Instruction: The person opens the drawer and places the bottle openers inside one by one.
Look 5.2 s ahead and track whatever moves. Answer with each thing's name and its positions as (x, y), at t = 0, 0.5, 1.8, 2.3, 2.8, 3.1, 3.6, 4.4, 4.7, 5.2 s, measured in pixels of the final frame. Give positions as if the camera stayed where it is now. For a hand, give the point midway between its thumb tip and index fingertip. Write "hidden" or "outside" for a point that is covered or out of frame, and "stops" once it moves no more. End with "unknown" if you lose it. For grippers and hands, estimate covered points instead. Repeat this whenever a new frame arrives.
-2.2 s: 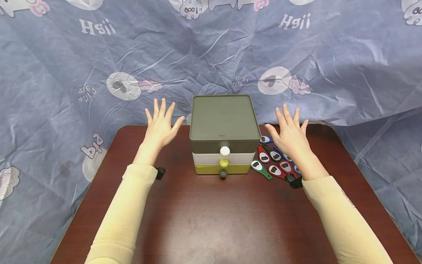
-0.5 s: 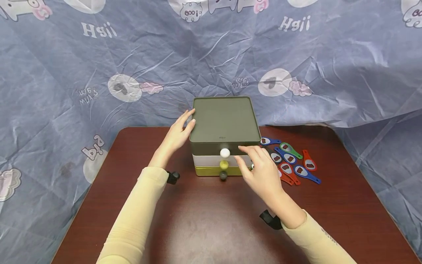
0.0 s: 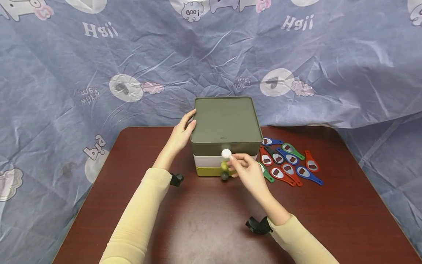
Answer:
dark green drawer with white knob: (226, 149) (226, 149) (227, 170) stops
right hand: (235, 158) (232, 153) (233, 190) (234, 191) (248, 198) (273, 185) (316, 168) (313, 175) stops

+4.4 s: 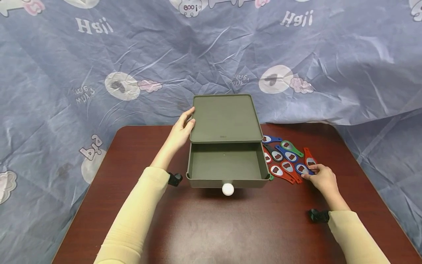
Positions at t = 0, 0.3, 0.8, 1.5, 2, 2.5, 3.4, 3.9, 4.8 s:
blue bottle opener: (304, 170) (306, 171) (305, 172) (283, 139) (241, 154) (230, 171) stops
right hand: (312, 172) (313, 173) (313, 173) (292, 141) (250, 155) (238, 171) (254, 144) (287, 142) (296, 167)

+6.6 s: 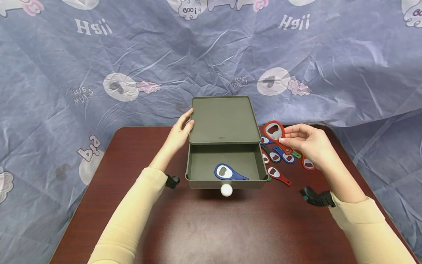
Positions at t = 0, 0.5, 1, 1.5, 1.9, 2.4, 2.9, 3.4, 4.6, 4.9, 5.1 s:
red bottle opener: (277, 136) (246, 152) (233, 160) (232, 164) stops
red bottle opener: (278, 175) (278, 175) (278, 175) (278, 175) (278, 175) (278, 175) (278, 175) (278, 175) (280, 172) (280, 170) (281, 160)
right hand: (286, 138) (255, 152) (241, 161) (240, 164) (242, 161) (266, 145) (284, 155) (285, 170) (289, 177) (289, 174) (289, 165)

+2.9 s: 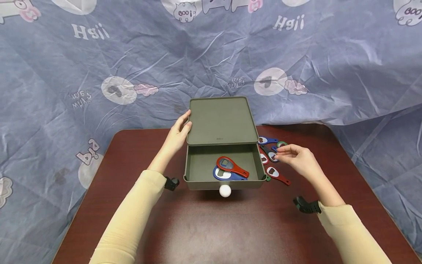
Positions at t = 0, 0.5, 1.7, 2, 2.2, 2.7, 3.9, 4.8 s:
red bottle opener: (276, 175) (276, 175) (278, 172) (279, 170) (279, 160) (274, 140) (212, 166) (210, 177)
right hand: (281, 154) (283, 169) (287, 176) (288, 173) (287, 164) (283, 144) (222, 167) (221, 174)

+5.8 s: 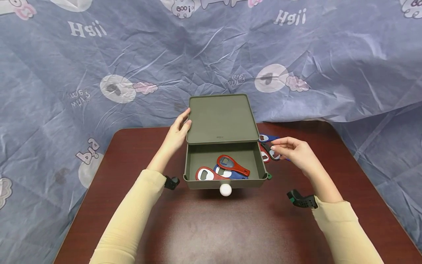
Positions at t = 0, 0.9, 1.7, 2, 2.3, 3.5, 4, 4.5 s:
green bottle opener: (269, 176) hidden hidden (268, 173) (271, 154) (229, 151) (221, 164) (218, 169)
right hand: (276, 146) (269, 168) (271, 170) (273, 171) (277, 158) (238, 154) (229, 165) (228, 165)

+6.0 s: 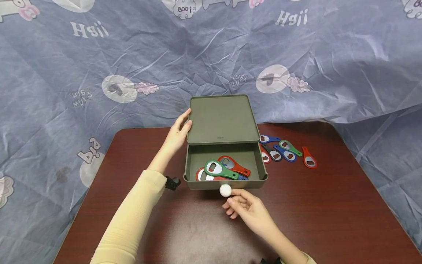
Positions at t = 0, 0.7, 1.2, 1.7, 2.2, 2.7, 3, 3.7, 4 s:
dark green drawer with white knob: (226, 171) (225, 170) (225, 162) (225, 152) stops
right hand: (231, 198) (227, 195) (226, 177) (227, 162) (226, 158) (225, 170) (225, 173) (224, 170) (225, 178)

